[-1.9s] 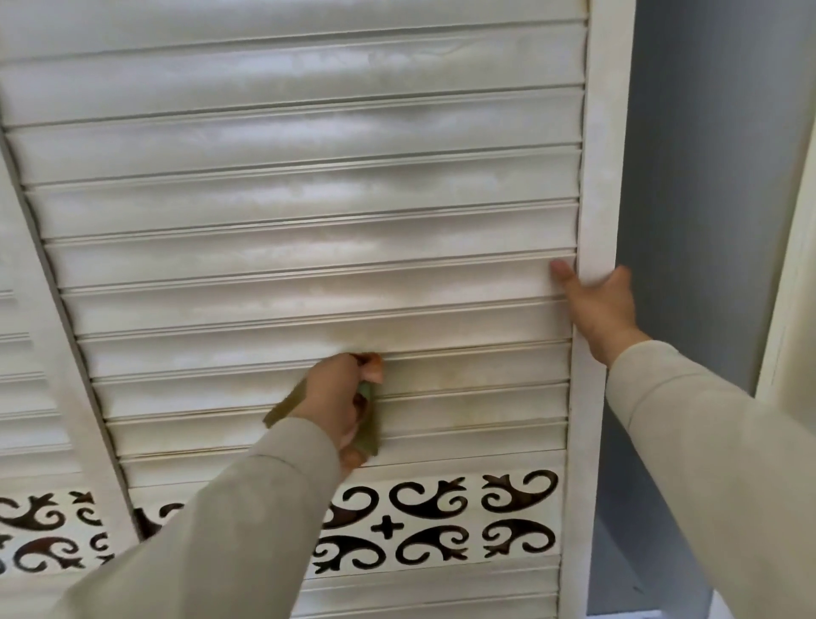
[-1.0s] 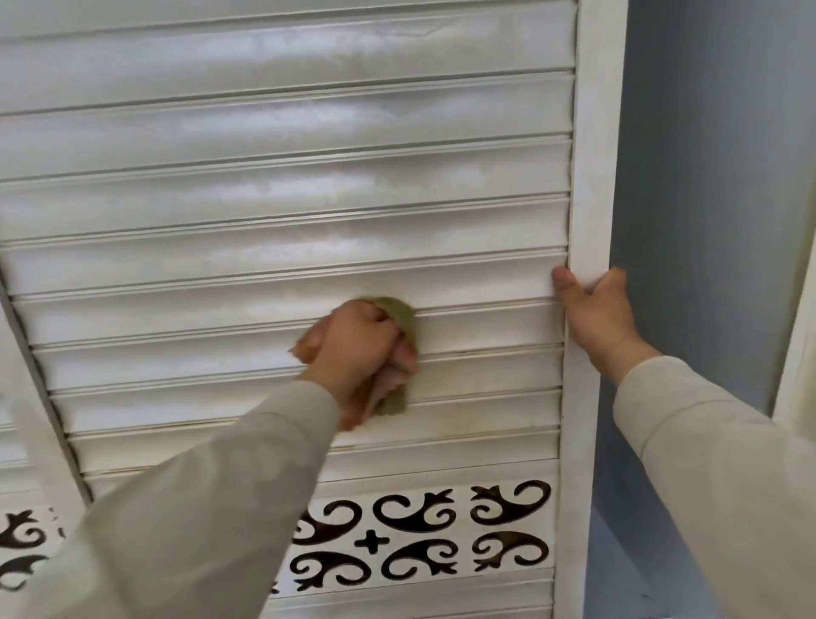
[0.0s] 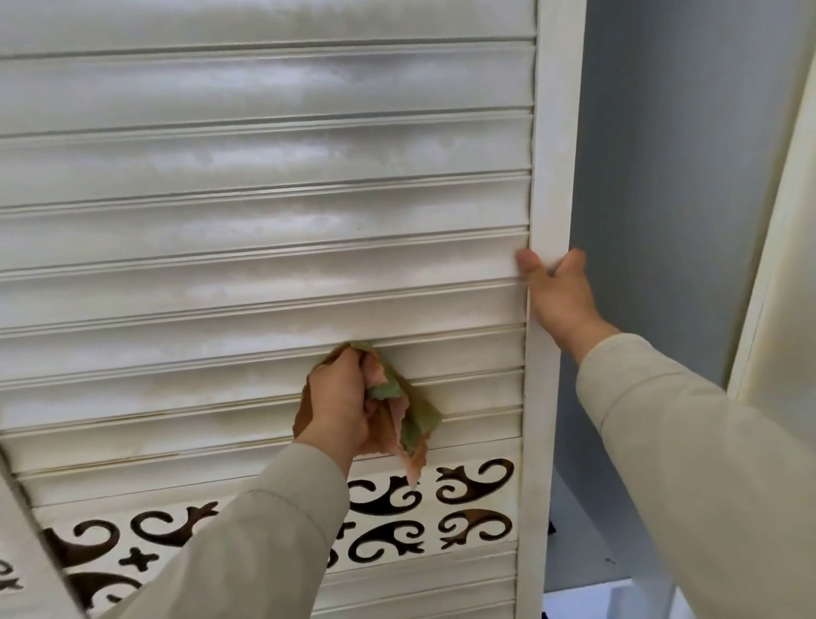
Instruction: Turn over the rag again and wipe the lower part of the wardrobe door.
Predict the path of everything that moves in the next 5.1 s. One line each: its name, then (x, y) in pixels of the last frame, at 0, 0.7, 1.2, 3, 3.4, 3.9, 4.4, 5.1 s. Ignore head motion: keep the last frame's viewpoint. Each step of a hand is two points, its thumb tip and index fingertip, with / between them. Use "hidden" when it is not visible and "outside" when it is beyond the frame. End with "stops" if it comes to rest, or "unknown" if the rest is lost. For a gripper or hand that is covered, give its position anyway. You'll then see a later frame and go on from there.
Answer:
green and pink rag: (389, 408) (519, 384) (551, 339) (524, 419) (513, 432) (361, 450) (355, 457) (181, 458)
left hand: (360, 360)/(370, 355) (509, 344)/(522, 357) (551, 298)/(565, 298) (523, 392)/(541, 393) (503, 400)/(518, 382) (339, 403)/(347, 399) (350, 400)/(353, 393) (273, 403)/(272, 399)
right hand: (526, 248)/(546, 256) (554, 245)/(561, 246) (574, 248)/(528, 284) (542, 276)/(545, 283) (544, 274)/(549, 283) (548, 274)/(554, 285) (462, 290)/(504, 267) (347, 299)/(386, 246)

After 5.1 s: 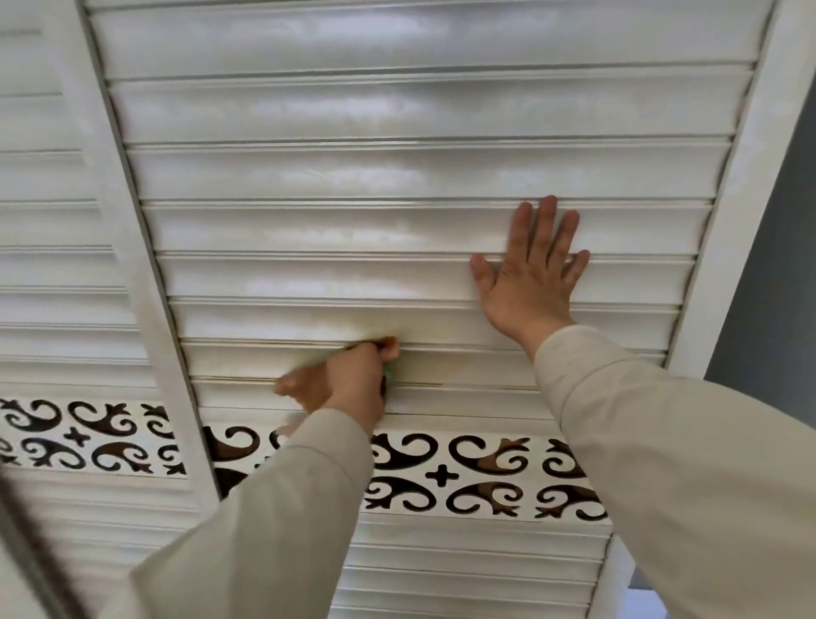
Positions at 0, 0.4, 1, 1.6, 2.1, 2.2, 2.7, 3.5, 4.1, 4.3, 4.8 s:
green and pink rag: (312, 384) (407, 391) (433, 364) (269, 344) (441, 354) (401, 352) (217, 359) (177, 371) (213, 405) (213, 406) (272, 403)
left hand: (392, 349)/(390, 345) (378, 351)/(371, 349) (431, 336)/(446, 344) (276, 330)/(291, 323) (434, 326)/(447, 335) (399, 321)/(414, 326) (201, 330)/(217, 330) (211, 388)/(197, 384) (216, 342)/(217, 347) (219, 337)/(224, 336) (267, 360)/(270, 351)
right hand: (478, 257)/(525, 207) (480, 257)/(529, 206) (478, 236)/(526, 198) (448, 230)/(475, 174) (450, 231)/(478, 173) (450, 232)/(476, 173) (435, 226)/(469, 178) (260, 230)/(272, 162) stops

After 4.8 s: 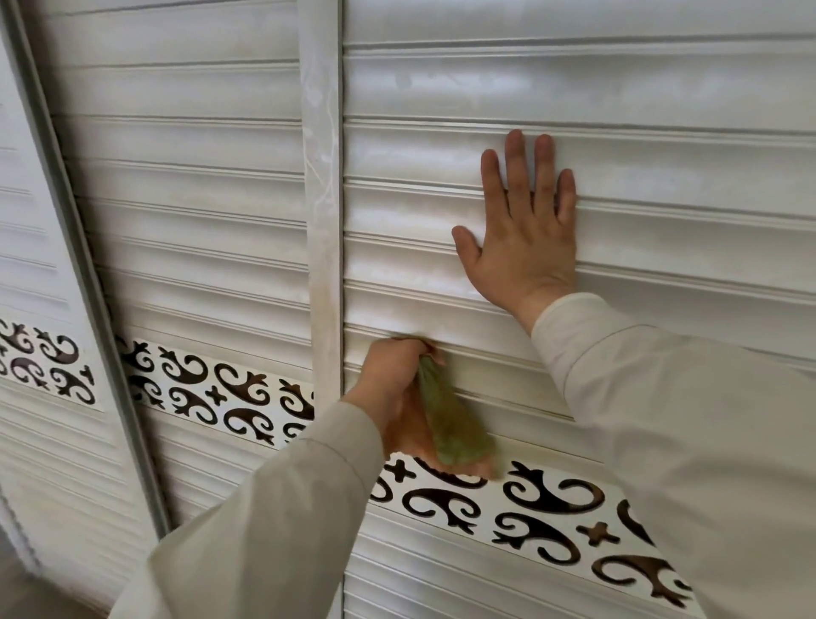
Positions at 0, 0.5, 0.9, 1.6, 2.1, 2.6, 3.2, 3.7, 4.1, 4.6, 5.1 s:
green and pink rag: (436, 416) (382, 411) (542, 453) (566, 447) (563, 457) (701, 503) (669, 492) outside outside (678, 485) outside
left hand: (433, 365)/(441, 358) (397, 344)/(407, 346) (529, 376)/(537, 375) (597, 388)/(592, 387) (557, 385)/(556, 387) (666, 412)/(681, 416) (678, 421)/(688, 426) outside outside (697, 422)/(710, 445) outside
right hand: (462, 224)/(495, 148) (460, 225)/(494, 151) (459, 254)/(477, 166) (615, 298)/(683, 193) (615, 297)/(684, 195) (647, 295)/(663, 207) outside outside outside outside outside

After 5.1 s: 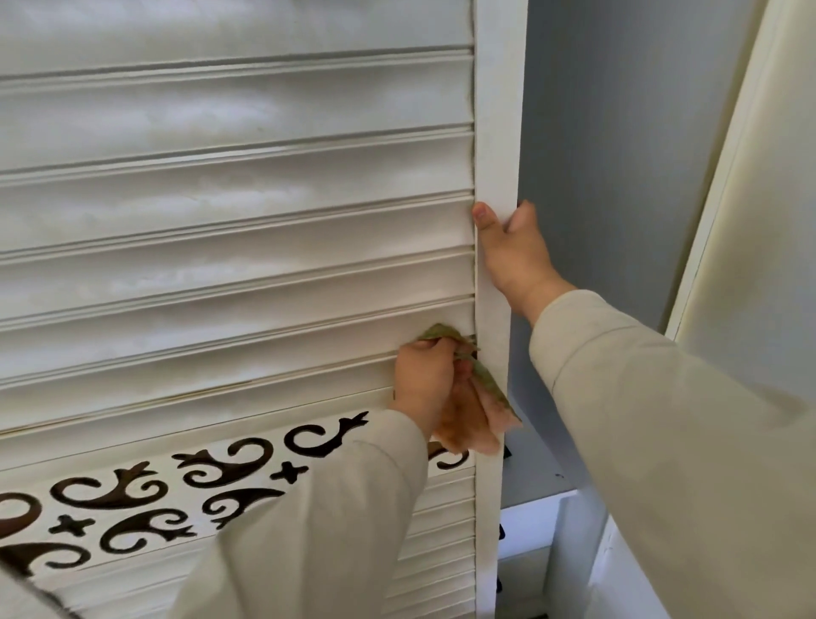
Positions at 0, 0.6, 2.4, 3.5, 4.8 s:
green and pink rag: (469, 396) (400, 424) (118, 496) outside (174, 475)
left hand: (453, 349)/(469, 355) (382, 370)/(391, 366) (95, 426)/(91, 428) outside (145, 435)/(159, 436)
right hand: (480, 205)/(495, 213) (483, 200)/(500, 202) (209, 249)/(234, 178) (47, 241)/(43, 156) (47, 241)/(48, 156)

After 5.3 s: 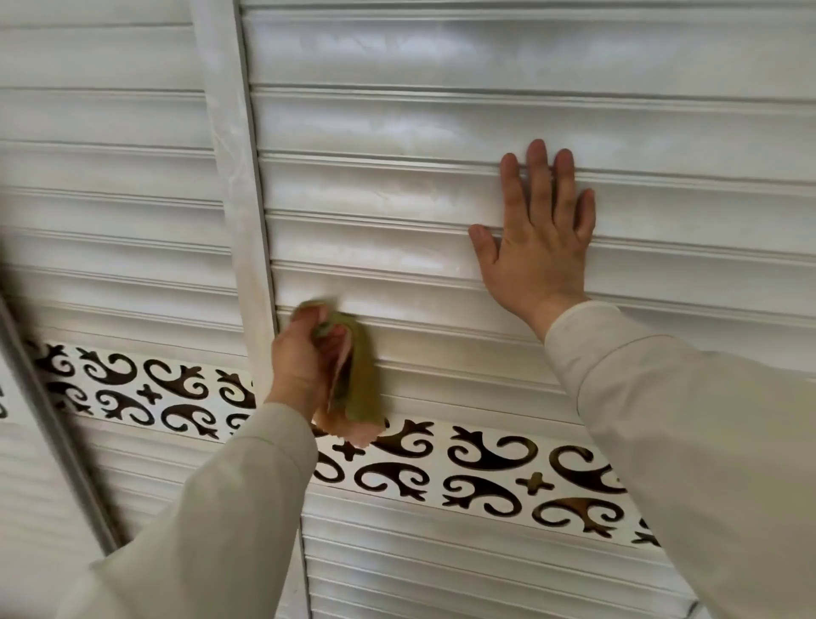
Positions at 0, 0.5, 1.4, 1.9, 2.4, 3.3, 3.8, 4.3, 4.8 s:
green and pink rag: (349, 376) (536, 416) (286, 415) (281, 183) (273, 307) (310, 387) (412, 425) (278, 419) (299, 426)
left hand: (331, 313)/(338, 313) (521, 359)/(526, 376) (259, 355)/(264, 358) (246, 78)/(256, 100) (252, 208)/(265, 242) (305, 339)/(317, 353) (420, 395)/(424, 401) (248, 341)/(267, 364) (258, 353)/(275, 376)

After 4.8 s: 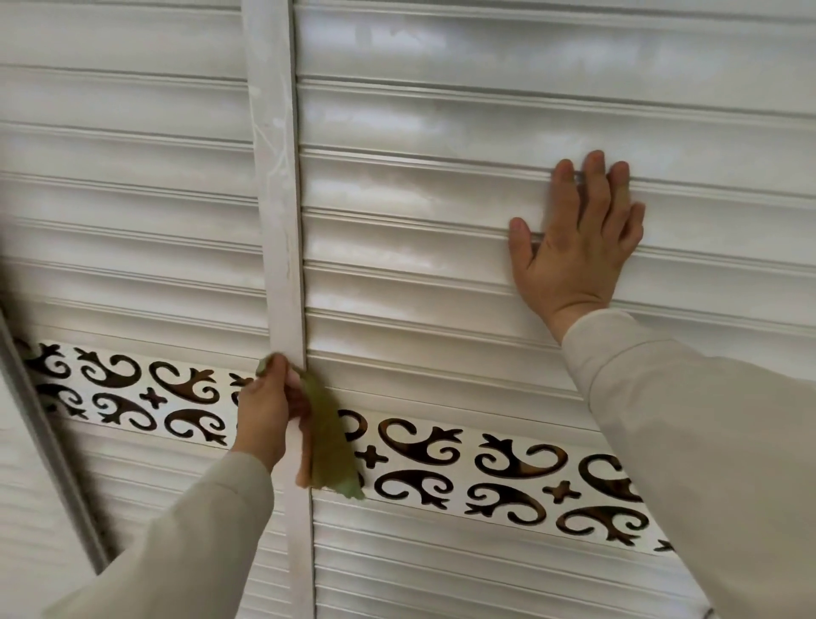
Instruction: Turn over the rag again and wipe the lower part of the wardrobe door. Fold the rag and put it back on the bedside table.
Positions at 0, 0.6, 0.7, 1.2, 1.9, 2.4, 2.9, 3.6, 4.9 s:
green and pink rag: (324, 434) (479, 419) (502, 421) (624, 435) (683, 422) (612, 465) outside outside outside
white louvered sliding wardrobe door: (535, 325) (631, 287) (654, 283) (815, 295) outside (789, 326) stops
left hand: (281, 357)/(299, 382) (478, 356)/(485, 378) (497, 368)/(505, 381) (635, 352)/(631, 371) (718, 337)/(692, 312) (687, 337)/(693, 373) outside/(795, 610) outside outside
right hand: (522, 216)/(572, 163) (532, 229)/(576, 169) (549, 233)/(593, 169) (706, 252)/(746, 182) (789, 318)/outside (664, 388)/(646, 375) outside outside outside

